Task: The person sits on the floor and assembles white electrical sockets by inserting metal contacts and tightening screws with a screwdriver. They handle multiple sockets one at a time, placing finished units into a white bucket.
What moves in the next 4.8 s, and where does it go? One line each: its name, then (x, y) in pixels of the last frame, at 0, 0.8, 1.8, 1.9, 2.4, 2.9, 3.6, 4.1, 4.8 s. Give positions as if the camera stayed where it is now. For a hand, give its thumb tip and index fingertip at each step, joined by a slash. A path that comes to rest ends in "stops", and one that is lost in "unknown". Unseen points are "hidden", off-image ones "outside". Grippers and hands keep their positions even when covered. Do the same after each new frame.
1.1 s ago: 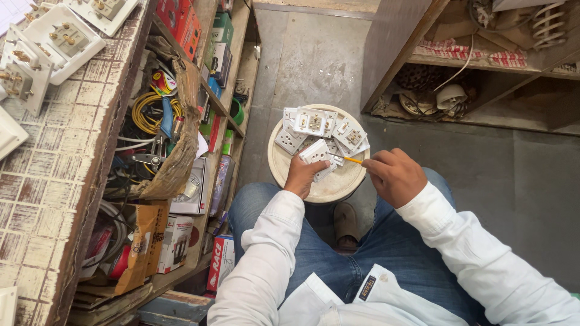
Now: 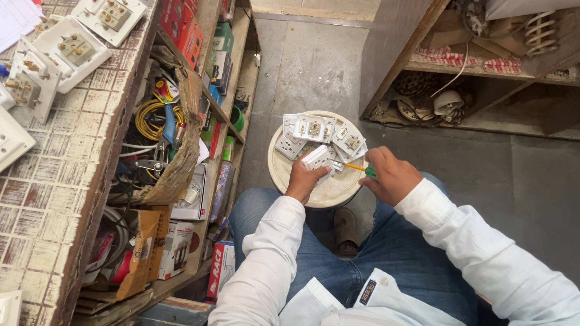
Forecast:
yellow and green screwdriver: (359, 168) (357, 166) (356, 168) (352, 167) (363, 165) (351, 168) (348, 168) stops
left hand: (329, 169)/(325, 153) (327, 167)/(319, 151) (327, 167)/(319, 152) (327, 166)/(318, 152) (322, 168)/(313, 150) (323, 166)/(313, 156) stops
right hand: (364, 176)/(370, 162) (360, 173)/(370, 168) (359, 180)/(365, 172) (359, 180)/(364, 175) (370, 171)/(367, 167) (360, 178)/(360, 168) (358, 178)/(356, 167) (359, 178)/(355, 166) (352, 174)/(359, 161)

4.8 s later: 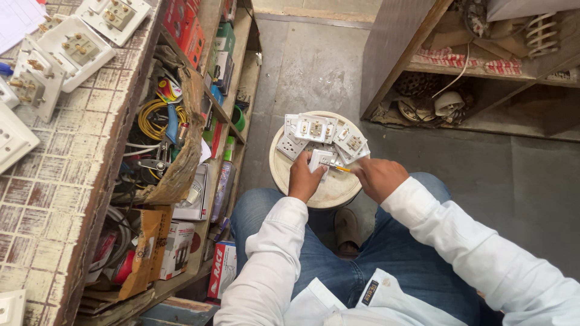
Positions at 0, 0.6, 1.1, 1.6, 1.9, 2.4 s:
right hand: (353, 174)/(361, 162) (353, 170)/(362, 168) (356, 179)/(358, 165) (353, 177)/(362, 175) (350, 179)/(356, 169) (361, 183)/(363, 173)

